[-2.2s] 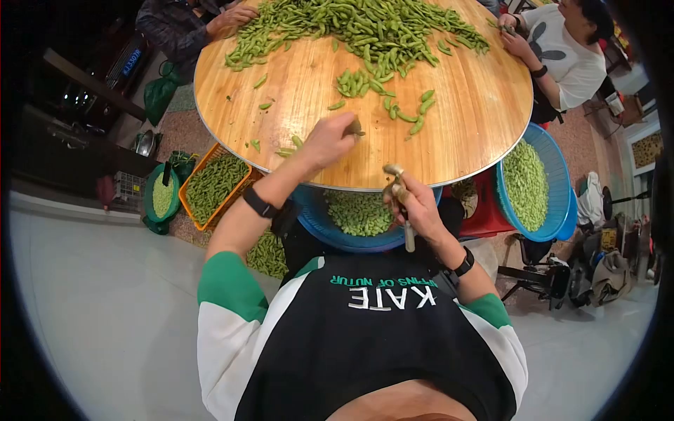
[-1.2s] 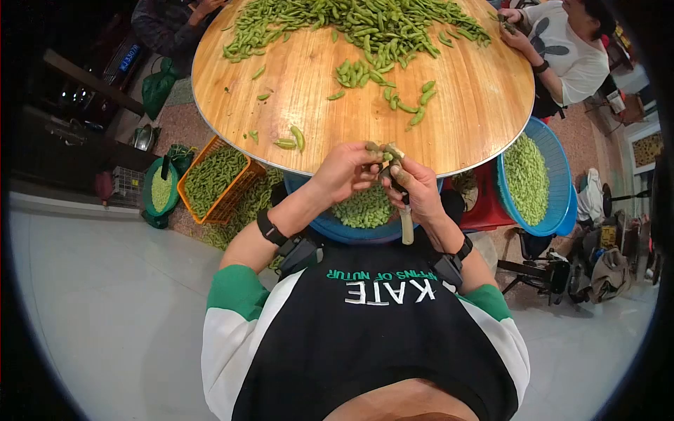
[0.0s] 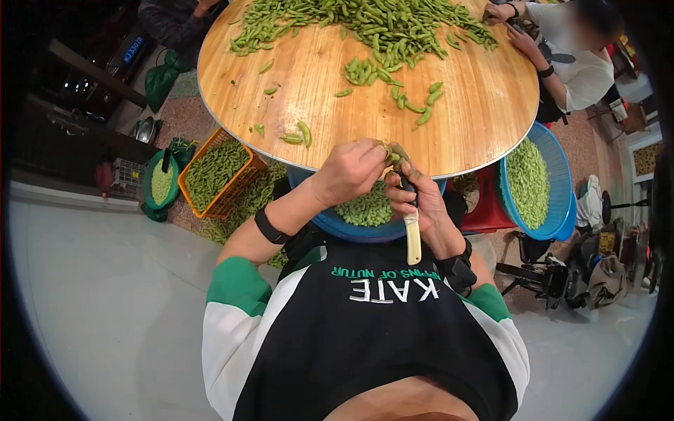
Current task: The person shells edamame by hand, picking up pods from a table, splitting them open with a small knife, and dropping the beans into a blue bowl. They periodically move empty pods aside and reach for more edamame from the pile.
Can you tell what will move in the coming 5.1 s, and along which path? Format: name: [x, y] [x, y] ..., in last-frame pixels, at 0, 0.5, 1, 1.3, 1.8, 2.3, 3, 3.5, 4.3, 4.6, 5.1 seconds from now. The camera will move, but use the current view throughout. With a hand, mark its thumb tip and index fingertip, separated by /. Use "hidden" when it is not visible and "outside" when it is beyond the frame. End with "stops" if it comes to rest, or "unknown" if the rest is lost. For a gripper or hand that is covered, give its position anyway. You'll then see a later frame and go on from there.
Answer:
small knife with cream handle: [411, 216] [413, 210] [416, 180] [410, 183] [412, 185] [418, 217] [411, 204] [415, 211] [414, 173] [409, 174] [412, 191]
green edamame pod: [392, 157] [391, 163] [387, 165] [390, 165] [364, 162] hidden hidden hidden hidden hidden hidden
green edamame pod: [343, 93] [343, 93] [343, 93] [343, 93] [343, 93] [364, 114] [396, 151] [398, 158] [393, 165] [393, 167] [376, 185]
left hand: [382, 162]/[378, 160] [384, 157]/[391, 161] [379, 170]/[378, 158] [378, 172]/[377, 158] [357, 168]/[358, 160] [346, 89]/[346, 86] [393, 151]/[392, 152] [393, 157]/[398, 155] [383, 165]/[382, 164] [382, 177]/[384, 173] [357, 189]/[364, 185]
right hand: [408, 165]/[400, 162] [405, 169]/[393, 152] [402, 178]/[405, 166] [396, 177]/[399, 165] [393, 188]/[399, 184] [400, 188]/[392, 173] [408, 162]/[395, 148] [412, 165]/[400, 164] [399, 168]/[394, 159] [398, 169]/[406, 163] [401, 194]/[405, 186]

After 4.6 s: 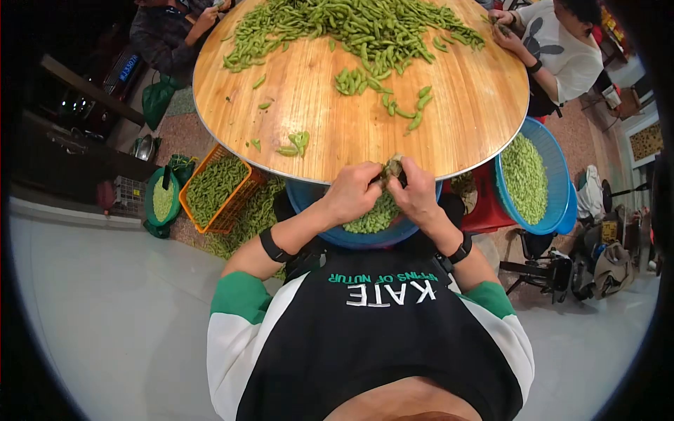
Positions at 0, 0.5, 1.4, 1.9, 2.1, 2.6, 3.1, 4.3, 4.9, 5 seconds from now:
small knife with cream handle: [402, 179] [407, 195] [429, 205] [411, 209] [408, 210] [405, 218] [404, 215] [419, 177] [409, 193] [399, 184]
green edamame pod: [386, 173] [371, 192] [288, 165] stops
green edamame pod: [415, 122] [415, 122] [420, 140] [400, 153] [398, 153] [384, 161] [384, 160] [393, 176] [382, 184] [372, 178]
left hand: [376, 183]/[377, 180] [352, 196]/[359, 192] [416, 144]/[416, 143] [391, 160]/[389, 160] [386, 156]/[386, 154] [377, 169]/[374, 158] [380, 169]/[384, 169] [364, 173]/[371, 171] [377, 185]/[376, 179] [364, 181]/[364, 174]
right hand: [390, 175]/[398, 169] [396, 199]/[399, 191] [433, 162]/[426, 158] [409, 167]/[399, 162] [404, 163]/[394, 160] [395, 170]/[383, 162] [390, 172]/[383, 170] [408, 176]/[411, 167] [396, 184]/[395, 178] [388, 186]/[387, 179]

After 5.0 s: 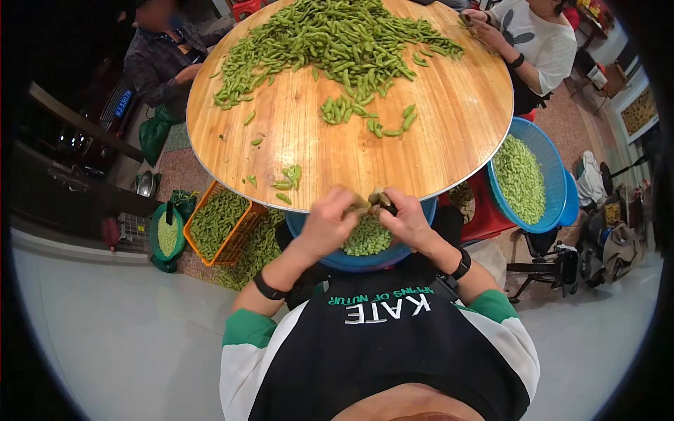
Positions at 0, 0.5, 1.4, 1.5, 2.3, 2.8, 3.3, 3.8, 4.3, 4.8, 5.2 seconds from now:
small knife with cream handle: [390, 207] [430, 132] [346, 53] [343, 63] [438, 118] [416, 106] [391, 119] [402, 205] [372, 235] [374, 241] [379, 247]
bunch of edamame pods: hidden [342, 57] [324, 55] [328, 76] [352, 126] stops
handful of empty edamame pods: [289, 178] [289, 178] [289, 178] [289, 178] [299, 167] [276, 173] [230, 171] hidden hidden hidden hidden
green edamame pod: hidden hidden hidden hidden hidden hidden hidden [286, 138] [340, 187] [348, 192] [350, 202]
left hand: [355, 209]/[355, 202] [307, 161]/[304, 144] [307, 59]/[307, 60] [308, 66]/[309, 68] [287, 168]/[291, 159] [281, 177]/[278, 171] [246, 156]/[243, 154] [284, 148]/[280, 144] [339, 193]/[341, 182] [344, 203]/[345, 193] [339, 209]/[343, 204]
right hand: [379, 211]/[378, 204] [415, 115]/[415, 105] [346, 58]/[339, 46] [343, 64]/[334, 54] [432, 108]/[426, 100] [396, 93]/[392, 86] [369, 86]/[364, 79] [381, 173]/[368, 171] [358, 198]/[346, 197] [361, 205]/[348, 204] [365, 208]/[352, 209]

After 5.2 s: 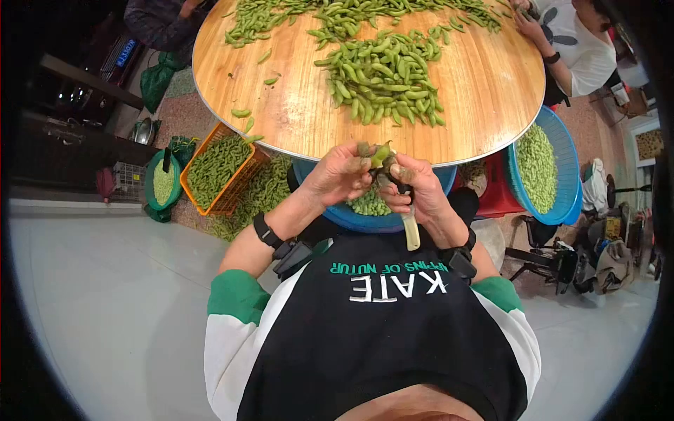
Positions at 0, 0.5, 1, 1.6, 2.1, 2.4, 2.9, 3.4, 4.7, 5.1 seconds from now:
small knife with cream handle: [408, 210] [419, 214] [422, 203] [417, 177] [411, 185] [438, 196] [416, 190] [414, 192] [418, 200] [420, 204]
green edamame pod: [380, 155] [392, 154] [400, 152] [398, 171] [399, 178] [389, 185] [364, 177] hidden hidden hidden
green edamame pod: hidden hidden hidden hidden hidden hidden hidden [342, 77] [394, 136] [398, 138]
left hand: [367, 161]/[370, 156] [388, 168]/[378, 164] [393, 156]/[395, 163] [387, 186]/[384, 179] [394, 193]/[395, 187] [391, 184]/[394, 182] [358, 188]/[360, 181] [331, 90]/[342, 84] [387, 145]/[387, 142] [386, 148]/[387, 140]
right hand: [397, 164]/[381, 164] [411, 166]/[396, 161] [410, 164]/[401, 153] [398, 179]/[408, 155] [404, 190]/[406, 173] [399, 196]/[402, 182] [404, 192]/[408, 178] [402, 190]/[396, 178] [410, 148]/[396, 147] [416, 150]/[407, 147]

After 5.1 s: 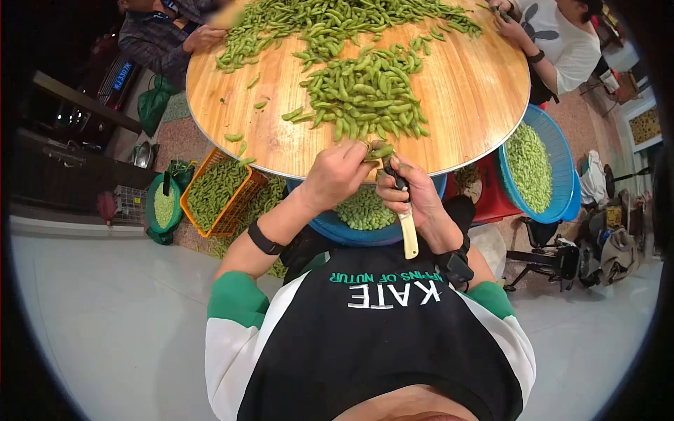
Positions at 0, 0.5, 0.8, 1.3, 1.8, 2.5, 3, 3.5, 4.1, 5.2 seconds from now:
small knife with cream handle: [405, 215] [404, 213] [402, 177] [393, 188] [383, 213] [393, 206] [403, 214] [400, 213] [400, 213] [405, 209]
green edamame pod: [380, 153] [380, 156] [379, 171] [376, 189] [374, 206] [300, 187] hidden hidden hidden hidden
green edamame pod: [303, 118] [303, 118] [303, 118] [303, 118] [303, 118] [303, 118] [309, 124] [375, 154] [376, 153] [381, 164]
left hand: [369, 164]/[369, 155] [370, 169]/[377, 173] [369, 188]/[368, 181] [370, 201]/[367, 200] [373, 200]/[374, 198] [294, 182]/[294, 180] [312, 125]/[312, 120] [363, 160]/[368, 162] [362, 153]/[369, 150] [371, 172]/[374, 176]
right hand: [398, 162]/[389, 161] [391, 172]/[382, 168] [386, 176]/[391, 153] [386, 189]/[385, 177] [378, 210]/[378, 203] [377, 207]/[383, 198] [388, 183]/[375, 168] [390, 169]/[372, 153] [389, 170]/[376, 159] [389, 175]/[383, 159]

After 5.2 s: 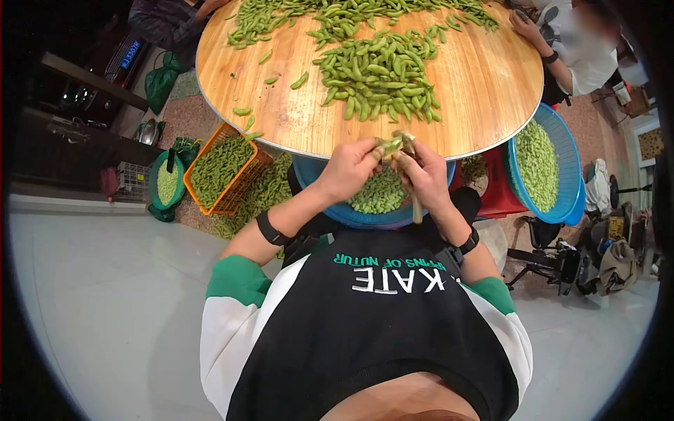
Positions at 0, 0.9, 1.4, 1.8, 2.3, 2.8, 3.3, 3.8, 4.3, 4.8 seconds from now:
small knife with cream handle: [414, 192] [413, 178] [393, 193] [412, 204] [409, 198] [413, 203] [415, 210] [410, 206] [413, 204] [409, 186]
green edamame pod: [392, 145] [390, 179] hidden hidden hidden hidden hidden hidden hidden hidden
green edamame pod: [299, 81] [299, 81] [299, 81] [327, 95] [386, 143] [390, 151] [387, 149] [383, 149] [385, 158] [381, 162]
left hand: [381, 151]/[384, 156] [375, 185]/[379, 176] [278, 84]/[274, 83] [324, 99]/[322, 96] [380, 147]/[381, 141] [380, 148]/[380, 150] [374, 156]/[369, 153] [375, 139]/[384, 143] [381, 149]/[391, 151] [378, 149]/[390, 148]
right hand: [399, 156]/[394, 139] [404, 178]/[409, 170] [379, 195]/[384, 182] [400, 170]/[387, 158] [399, 157]/[381, 137] [403, 162]/[386, 152] [405, 159]/[386, 145] [395, 165]/[386, 169] [395, 172]/[389, 164] [395, 177]/[389, 167]

